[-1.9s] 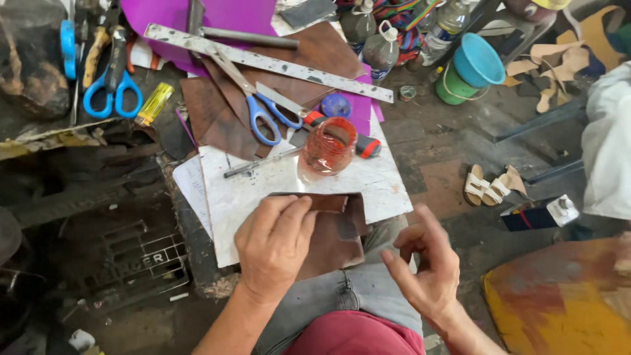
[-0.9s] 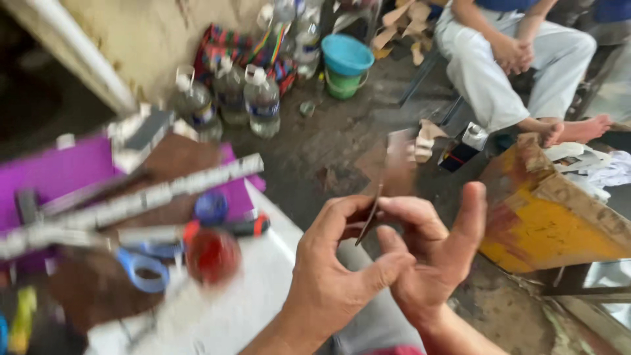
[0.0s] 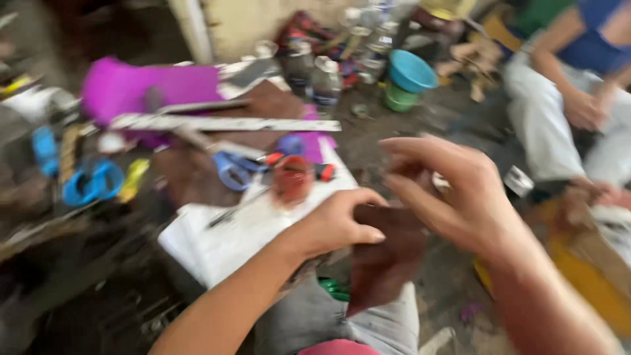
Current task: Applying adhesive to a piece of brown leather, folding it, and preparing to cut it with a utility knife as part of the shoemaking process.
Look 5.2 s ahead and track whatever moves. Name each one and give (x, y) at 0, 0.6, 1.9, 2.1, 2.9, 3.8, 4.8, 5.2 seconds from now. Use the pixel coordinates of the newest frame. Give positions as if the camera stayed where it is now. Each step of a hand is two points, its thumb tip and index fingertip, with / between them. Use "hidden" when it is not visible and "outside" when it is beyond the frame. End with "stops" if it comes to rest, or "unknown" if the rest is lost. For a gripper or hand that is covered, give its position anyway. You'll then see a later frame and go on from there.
notched brown leather piece: (385, 251) (383, 260) (357, 249) (358, 256) stops
left hand: (380, 237)/(390, 213) (378, 257)/(385, 222) (370, 224)/(371, 216) (368, 221)/(372, 214) (370, 220)/(379, 208) (370, 220)/(379, 209) (369, 223)/(376, 210) (364, 221)/(373, 208)
right hand: (392, 180)/(389, 147) (329, 188)/(311, 181) (431, 248)/(424, 227) (422, 259)/(415, 233) (414, 231)/(399, 219) (412, 243)/(393, 239) (417, 237)/(399, 230) (420, 241)/(399, 239)

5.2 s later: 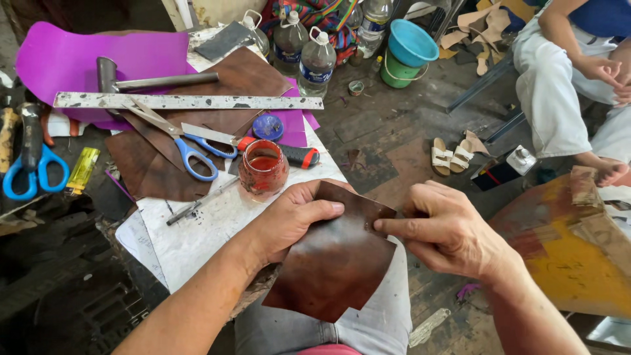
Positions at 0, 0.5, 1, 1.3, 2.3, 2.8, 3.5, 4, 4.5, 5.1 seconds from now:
right hand: (403, 234)/(379, 231) (397, 230)/(378, 224) (398, 248)/(368, 228) (402, 240)/(389, 231) (403, 228)/(382, 213) (409, 224)/(400, 206) (403, 233)/(384, 209) (401, 230)/(375, 216) (407, 239)/(380, 226) (397, 241)/(381, 222)

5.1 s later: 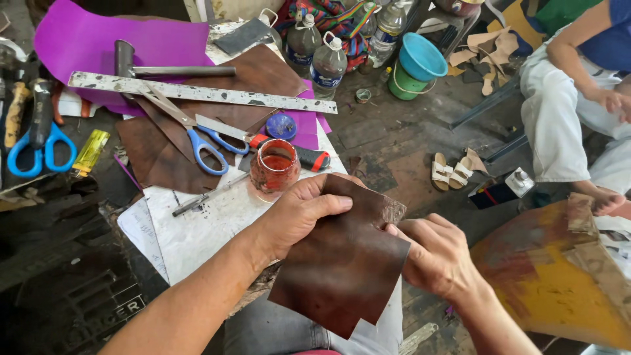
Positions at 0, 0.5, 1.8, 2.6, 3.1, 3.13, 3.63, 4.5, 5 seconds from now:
notched brown leather piece: (341, 256) (345, 255) (343, 258) (351, 235) (347, 180) (347, 179) (272, 158) (300, 176) (221, 221)
left hand: (349, 202)/(362, 192) (351, 203)/(364, 194) (350, 200)/(362, 191) (351, 189)/(363, 178) (320, 149)/(317, 117) (321, 154)/(315, 119) (311, 192)/(306, 162) (292, 188)/(287, 155) (218, 236)/(196, 214)
right hand: (401, 247)/(387, 226) (422, 241)/(423, 210) (386, 252)/(378, 218) (408, 238)/(439, 194) (393, 244)/(438, 195) (394, 238)/(442, 189) (364, 204)/(373, 170) (346, 209)/(382, 158) unknown

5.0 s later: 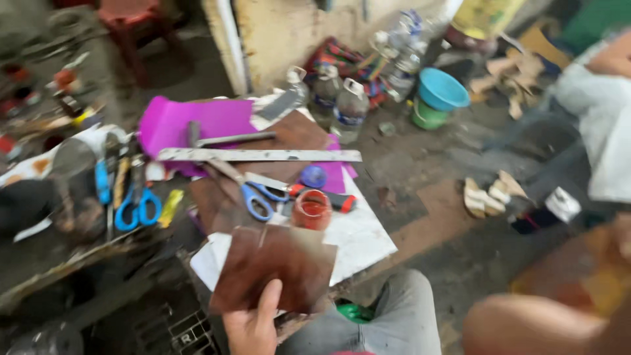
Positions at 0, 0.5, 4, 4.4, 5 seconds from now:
notched brown leather piece: (274, 270) (290, 276) (422, 235) (417, 217) (341, 216)
left hand: (273, 283)/(255, 264) (293, 286)/(266, 249) unknown

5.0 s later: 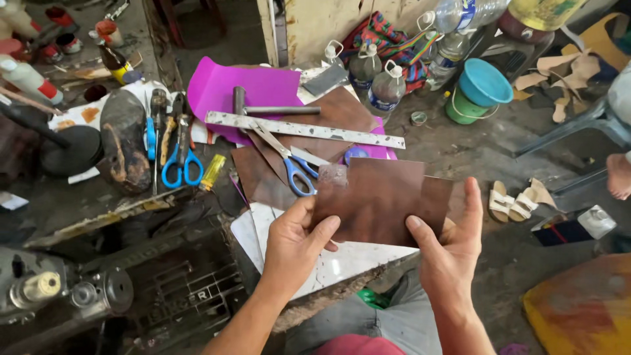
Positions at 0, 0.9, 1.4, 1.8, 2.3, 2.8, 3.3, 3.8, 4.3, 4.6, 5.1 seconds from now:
notched brown leather piece: (381, 202) (373, 201) (379, 207) (384, 249) (250, 195) (226, 126) stops
large rounded brown leather piece: (335, 116) (335, 116) (335, 116) (335, 116) (335, 116) (335, 116) (343, 109) (367, 58) (558, 95) (472, 295) outside
blue jar lid: (356, 154) (356, 154) (356, 154) (356, 154) (356, 154) (356, 154) (356, 154) (356, 154) (356, 154) (356, 154) (357, 169)
left hand: (337, 222)/(337, 198) (331, 217)/(329, 193) (339, 223)/(340, 204) (341, 269)/(343, 256) (217, 220)/(219, 223) (208, 143)/(187, 133) (334, 145)/(328, 120) (326, 146)/(318, 129) (331, 105)/(333, 98) (423, 335)/(401, 234) (339, 338)/(361, 342)
right hand: (414, 222)/(471, 183) (425, 218)/(468, 182) (434, 222)/(464, 190) (434, 253)/(478, 219) (417, 201)/(457, 163) (375, 121)/(389, 86) (363, 107)/(369, 68) (412, 44)/outside (617, 126)/outside (521, 301)/(522, 224) (344, 163)/(353, 128)

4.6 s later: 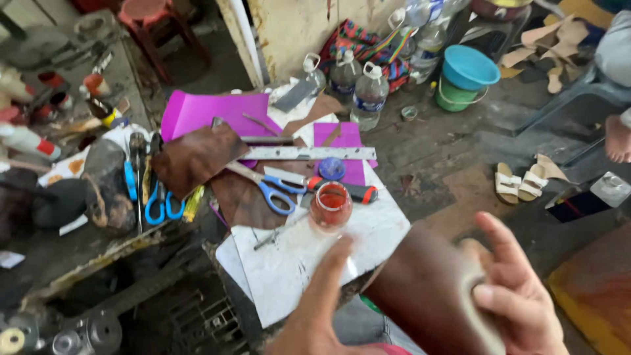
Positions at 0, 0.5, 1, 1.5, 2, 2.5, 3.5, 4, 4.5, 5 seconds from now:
large rounded brown leather piece: (434, 296) outside (322, 316) (334, 308) (324, 314) (361, 337) (331, 298) (344, 227) (353, 226) (348, 219)
red-stained glue jar: (330, 206) (330, 206) (330, 206) (330, 206) (330, 206) (326, 211) (300, 125) stops
blue jar lid: (331, 169) (328, 183) (324, 205) (326, 198) (332, 196) (330, 195) (299, 107) stops
left hand: (388, 345)/(357, 243) outside (307, 298)/(321, 283) (312, 291)/(319, 274) (309, 295)/(316, 274) (338, 322)/(352, 304) (314, 295)/(326, 280) (324, 214)/(329, 190) (319, 185)/(325, 166) (313, 187)/(319, 169)
right hand: (484, 295)/(479, 214) (315, 176)/(319, 140) (318, 219)/(305, 188) (319, 222)/(323, 188) (334, 206)/(334, 215) (330, 213)/(323, 207) (289, 130)/(307, 81) (422, 204)/(394, 186) (393, 223)/(396, 197) (389, 218)/(390, 195)

